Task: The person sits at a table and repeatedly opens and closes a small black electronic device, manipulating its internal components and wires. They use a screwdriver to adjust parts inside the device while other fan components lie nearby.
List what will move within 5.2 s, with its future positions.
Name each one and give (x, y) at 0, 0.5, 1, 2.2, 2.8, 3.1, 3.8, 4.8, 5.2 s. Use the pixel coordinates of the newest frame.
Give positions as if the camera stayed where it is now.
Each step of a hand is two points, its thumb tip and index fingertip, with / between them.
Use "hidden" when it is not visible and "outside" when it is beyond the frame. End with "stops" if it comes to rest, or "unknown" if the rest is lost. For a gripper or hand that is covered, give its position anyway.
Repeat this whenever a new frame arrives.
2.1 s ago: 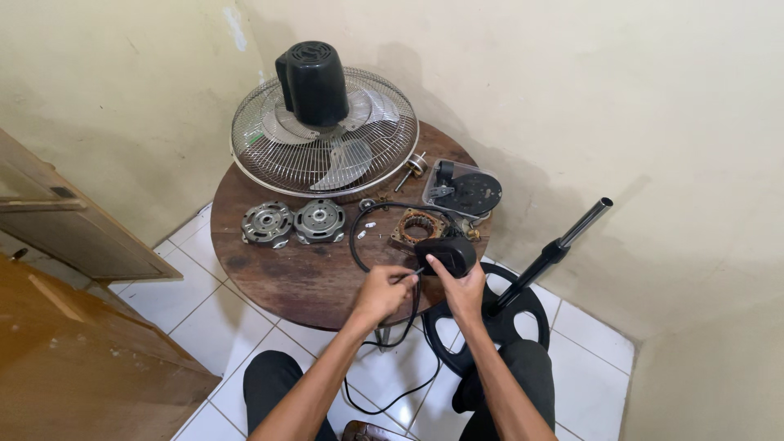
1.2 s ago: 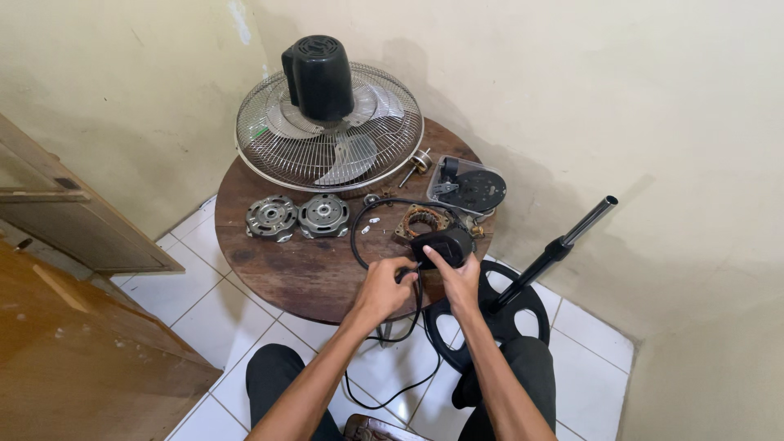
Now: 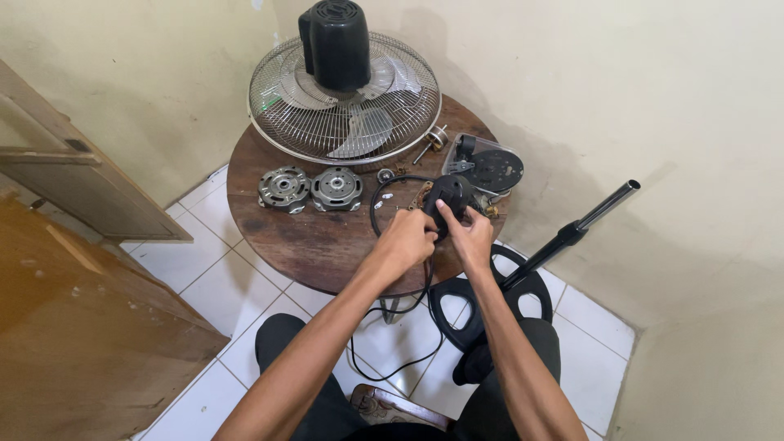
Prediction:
black plastic switch housing with cord: (448, 200) (443, 202) (441, 206) (418, 217) (408, 219) (388, 214) (379, 209) (409, 210) (421, 204)
black-handled screwdriver: (428, 232) (418, 235) (422, 241) (376, 202) (377, 210) (357, 204) (349, 203) (360, 207) (395, 226)
left hand: (431, 238)/(434, 228) (431, 239)/(425, 222) (424, 248)/(425, 240) (379, 207)/(380, 202) (395, 220)/(385, 209) (373, 208)/(369, 204) (362, 204)/(366, 207) (386, 206)/(375, 206) (412, 235)/(401, 227)
right hand: (441, 204)/(446, 207) (433, 213)/(440, 209) (430, 213)/(439, 213) (425, 214)/(416, 216) (414, 221)/(414, 208) (433, 221)/(425, 208) (431, 224)/(429, 207) (420, 212)/(408, 219) (437, 207)/(422, 213)

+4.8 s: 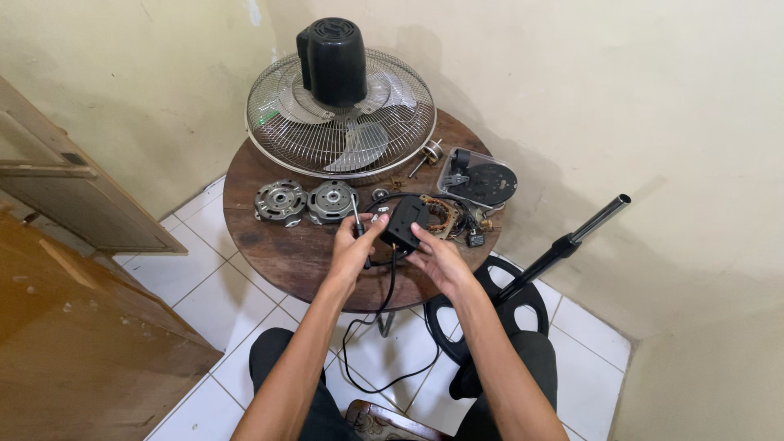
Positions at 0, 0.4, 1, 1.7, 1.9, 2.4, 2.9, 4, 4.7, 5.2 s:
black plastic switch housing with cord: (405, 224) (418, 219) (420, 220) (434, 217) (433, 217) (440, 223) (437, 219) (448, 205) (444, 210) (438, 204)
black-handled screwdriver: (358, 222) (392, 241) (386, 238) (405, 250) (401, 243) (406, 249) (408, 247) (411, 245) stops
left hand: (383, 221)/(372, 221) (409, 250)/(398, 242) (402, 239)/(395, 239) (398, 260)/(404, 244) (392, 267)/(405, 244) (410, 247)/(411, 245) (396, 260)/(404, 243) (408, 255)/(409, 230) (403, 235)/(409, 248) (402, 248)/(397, 237)
right hand: (417, 227)/(405, 234) (433, 222)/(419, 228) (430, 222)/(419, 225) (429, 231)/(441, 221) (421, 239)/(444, 226) (426, 242)/(449, 224) (425, 243)/(432, 229) (437, 226)/(446, 206) (433, 228)/(445, 207) (428, 219)/(443, 217)

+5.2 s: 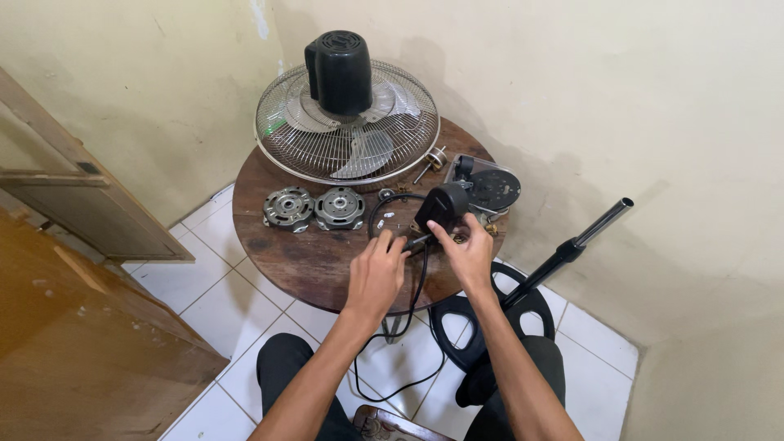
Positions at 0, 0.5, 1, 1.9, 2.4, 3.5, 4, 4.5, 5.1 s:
black plastic switch housing with cord: (442, 209) (449, 214) (443, 213) (445, 221) (434, 221) (379, 254) (385, 260) (386, 259) (380, 250)
black-handled screwdriver: (414, 244) (419, 247) (412, 248) (404, 238) hidden hidden (389, 232) (393, 231) (399, 234)
left hand: (407, 253)/(402, 242) (415, 250)/(408, 257) (406, 261)/(403, 240) (408, 245)/(410, 228) (444, 223)/(427, 210) (381, 235)/(388, 218) (398, 234)/(391, 228) (394, 239)/(397, 227) (365, 255)/(352, 247)
right hand: (432, 224)/(447, 222) (440, 231)/(451, 217) (433, 226)/(446, 228) (443, 228)/(444, 227) (434, 238)/(428, 235) (383, 238)/(386, 226) (399, 259)/(396, 239) (394, 246)/(392, 233) (393, 245)/(399, 233)

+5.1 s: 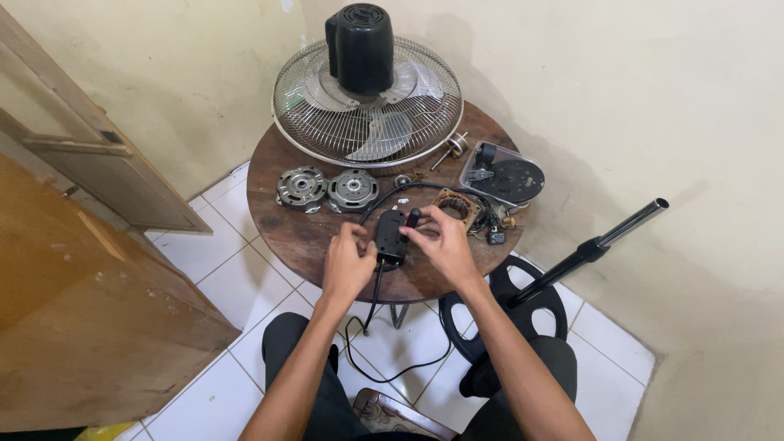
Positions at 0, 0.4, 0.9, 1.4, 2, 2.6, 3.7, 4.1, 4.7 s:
left hand: (375, 241)/(363, 231) (379, 267)/(372, 268) (375, 261)/(371, 264) (382, 263)/(367, 245) (389, 271)/(382, 227) (380, 268)/(383, 232) (381, 246)/(382, 234) (384, 247)/(386, 225) (418, 225)/(420, 208)

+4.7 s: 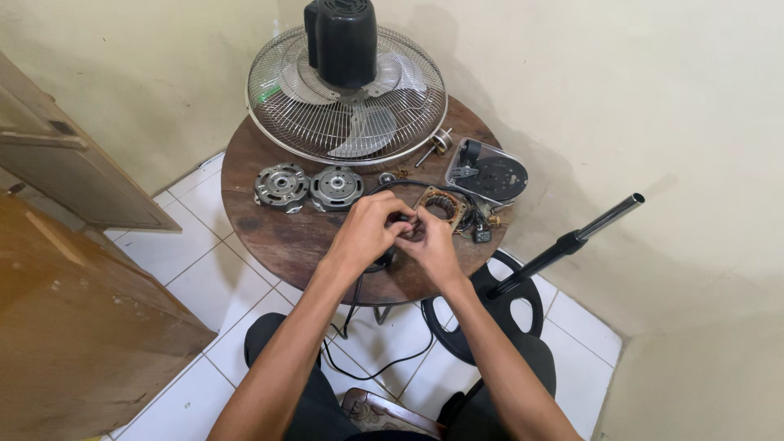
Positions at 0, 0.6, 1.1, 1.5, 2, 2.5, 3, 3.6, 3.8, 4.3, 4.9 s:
black-handled screwdriver: (405, 222) (390, 223) (389, 227) (389, 230) (391, 226) (393, 227) (386, 229) (392, 223) (393, 229) (393, 228) (384, 225)
left hand: (408, 229)/(410, 210) (396, 228)/(408, 215) (360, 242)/(362, 223) (373, 244)/(366, 230) (378, 245)/(369, 224) (375, 245)/(368, 214) (375, 242)/(380, 217) stops
right hand: (397, 238)/(405, 224) (401, 238)/(398, 224) (394, 245)/(386, 211) (396, 240)/(383, 216) (385, 231)/(386, 210) (398, 228)/(397, 207) (388, 223)/(385, 206) (382, 219)/(393, 206) (380, 226)/(383, 210) (383, 234)/(400, 229) (380, 230)/(397, 224)

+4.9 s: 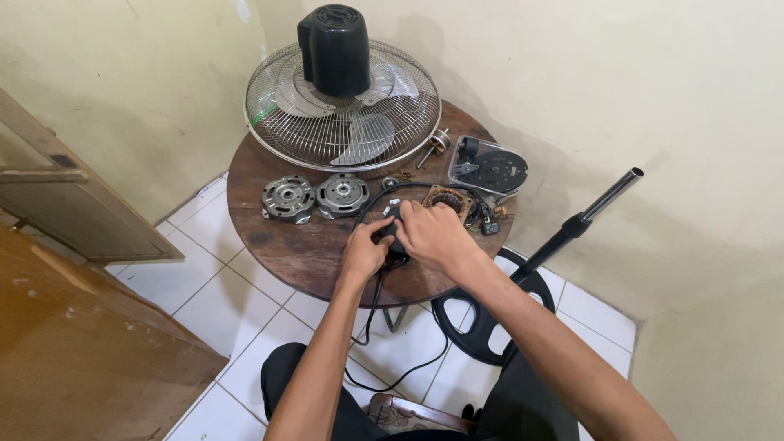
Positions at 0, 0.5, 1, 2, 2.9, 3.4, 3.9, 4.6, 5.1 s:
black plastic switch housing with cord: (394, 241) (397, 243) (401, 233) (397, 234) (400, 226) (403, 245) (406, 253) (424, 245) (422, 250)
black-handled screwdriver: (399, 218) (400, 216) (412, 215) (411, 219) (406, 217) (398, 227) (391, 234) (407, 225) (408, 233)
left hand: (391, 239)/(389, 217) (392, 239)/(390, 218) (393, 238)/(391, 217) (391, 237)/(390, 217) (412, 233)/(403, 223) (409, 239)/(404, 233) (399, 255)/(389, 237) (426, 230)/(410, 219) (426, 233)/(419, 213)
right hand: (396, 223)/(411, 216) (397, 222)/(410, 212) (406, 224)/(422, 211) (411, 226)/(420, 206) (394, 218)/(430, 220) (414, 257)/(388, 229) (404, 274)/(404, 232) (416, 269)/(424, 229) (418, 261)/(424, 233)

